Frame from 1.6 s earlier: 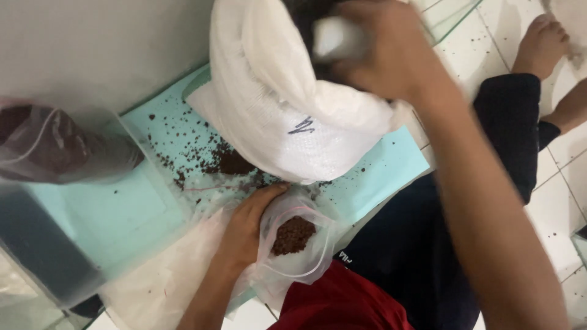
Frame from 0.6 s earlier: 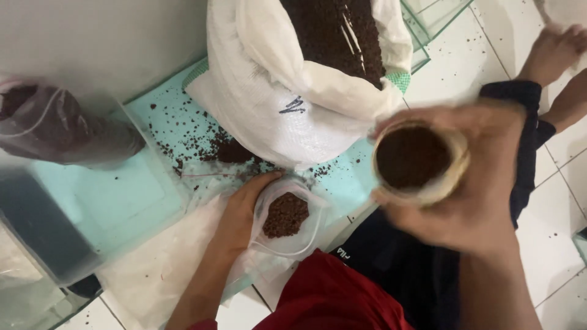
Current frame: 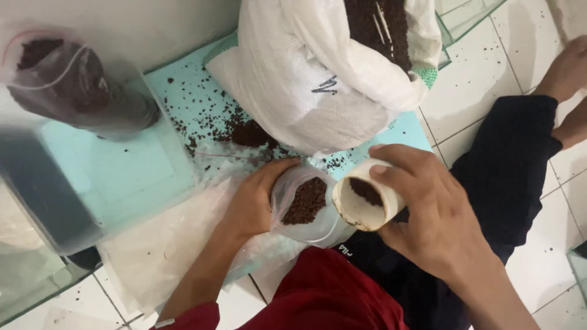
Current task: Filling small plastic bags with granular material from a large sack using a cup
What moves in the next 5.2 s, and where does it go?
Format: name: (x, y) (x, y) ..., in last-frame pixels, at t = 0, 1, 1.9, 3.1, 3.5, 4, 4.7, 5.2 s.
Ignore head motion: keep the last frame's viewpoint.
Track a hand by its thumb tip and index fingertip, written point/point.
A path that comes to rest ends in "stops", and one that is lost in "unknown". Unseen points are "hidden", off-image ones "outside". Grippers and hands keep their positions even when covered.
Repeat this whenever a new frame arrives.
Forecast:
white plastic cup: (369, 194) (360, 205) (362, 203) (358, 215) (361, 208) (361, 208) (365, 215) (370, 212)
left hand: (297, 197)/(295, 160) (298, 203)/(296, 161) (292, 190)/(297, 162) (304, 216)/(297, 163) (304, 215)/(297, 162) (302, 212)/(297, 163) (301, 219)/(298, 165) (304, 219)/(298, 165)
right hand: (369, 203)/(377, 168) (361, 188)/(353, 186) (344, 198)/(351, 197) (364, 204)/(349, 205) (365, 197)/(354, 205) (368, 196)/(355, 196) (369, 197)/(347, 194) (367, 190)/(356, 191)

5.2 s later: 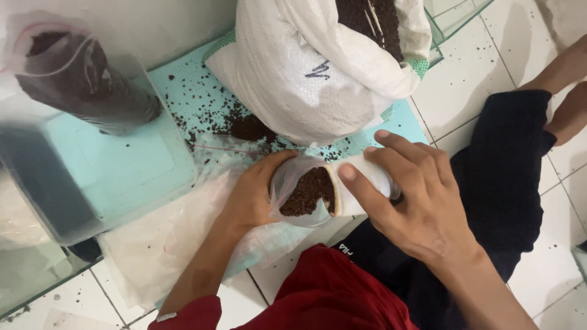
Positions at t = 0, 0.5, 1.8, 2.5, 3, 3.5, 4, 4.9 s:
white plastic cup: (363, 185) (361, 188) (355, 184) (353, 190) (356, 194) (359, 193) (356, 199) (357, 193)
left hand: (301, 205)/(295, 152) (297, 193)/(295, 150) (292, 185)/(294, 152) (293, 190)/(294, 150) (291, 186)/(294, 151) (292, 188)/(294, 152) (301, 204)/(295, 152) (299, 197)/(294, 152)
right hand: (361, 167)/(348, 163) (362, 169)/(344, 169) (360, 171)/(347, 173) (353, 180)/(339, 181) (346, 197)/(357, 171) (337, 196)/(343, 190) (339, 195)/(340, 193) (349, 197)/(346, 191)

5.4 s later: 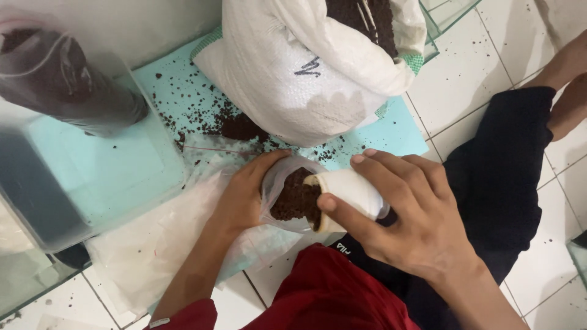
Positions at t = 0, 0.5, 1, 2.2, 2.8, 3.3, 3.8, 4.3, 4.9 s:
white plastic cup: (347, 199) (350, 202) (351, 208) (348, 208) (349, 211) (349, 214) (350, 216) (341, 223) (330, 221)
left hand: (289, 197)/(287, 153) (293, 200)/(287, 153) (292, 199)/(289, 155) (288, 195)/(289, 155) (292, 198)/(289, 154) (287, 191)/(289, 153) (285, 186)/(288, 154) (285, 192)/(289, 154) (286, 193)/(288, 155)
right hand: (341, 205)/(331, 199) (340, 202)/(335, 199) (350, 218)/(333, 201) (345, 247)/(334, 199) (342, 238)/(334, 193) (345, 249)/(337, 195) (347, 246)/(342, 193) (342, 256)/(334, 201) (327, 242)/(324, 184)

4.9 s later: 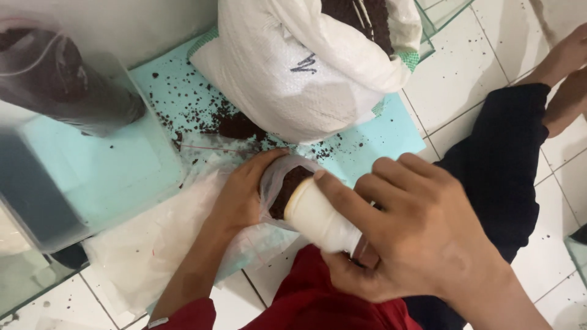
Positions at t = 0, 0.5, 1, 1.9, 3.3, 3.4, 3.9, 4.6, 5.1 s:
white plastic cup: (326, 216) (348, 213) (374, 177) outside (340, 161) (339, 161) (336, 168) (336, 174) (338, 178)
left hand: (283, 191)/(285, 152) (281, 186)/(284, 151) (284, 186)/(283, 152) (285, 188)/(277, 148) (281, 179)/(278, 147) (289, 189)/(279, 147) (293, 203)/(274, 145) (290, 200)/(275, 145) (292, 199)/(280, 148)
right hand: (323, 237)/(320, 179) (336, 240)/(331, 175) (384, 206)/(375, 135) (313, 8)/outside (339, 169)/(322, 139) (344, 165)/(321, 141) (344, 176)/(321, 153) (343, 190)/(326, 164) (346, 187)/(322, 167)

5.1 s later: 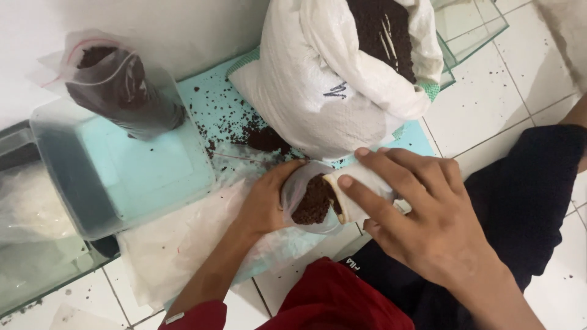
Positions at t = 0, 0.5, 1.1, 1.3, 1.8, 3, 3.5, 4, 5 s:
right hand: (368, 201)/(348, 181) (366, 198)/(342, 178) (373, 193)/(350, 175) (370, 192)/(349, 172) (366, 197)/(344, 174) (365, 199)/(356, 175) (378, 193)/(354, 176) (374, 195)/(350, 174) (367, 195)/(348, 178)

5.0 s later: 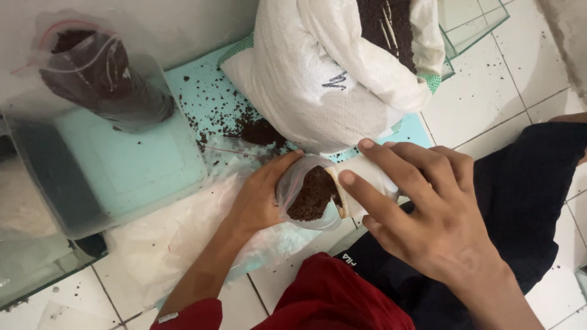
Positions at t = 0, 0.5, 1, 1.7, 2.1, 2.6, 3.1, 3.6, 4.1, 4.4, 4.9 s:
white plastic cup: (364, 186) (364, 185) (366, 184) (376, 180) (373, 184) (371, 187) (374, 183) (371, 185) stops
right hand: (367, 192)/(348, 174) (367, 194)/(348, 175) (371, 192)/(349, 174) (383, 188)/(357, 171) (380, 189)/(356, 171) (379, 188)/(359, 169) (371, 187)/(368, 164) (375, 190)/(360, 169) (377, 193)/(348, 174) (380, 194)/(350, 172) (376, 198)/(348, 171)

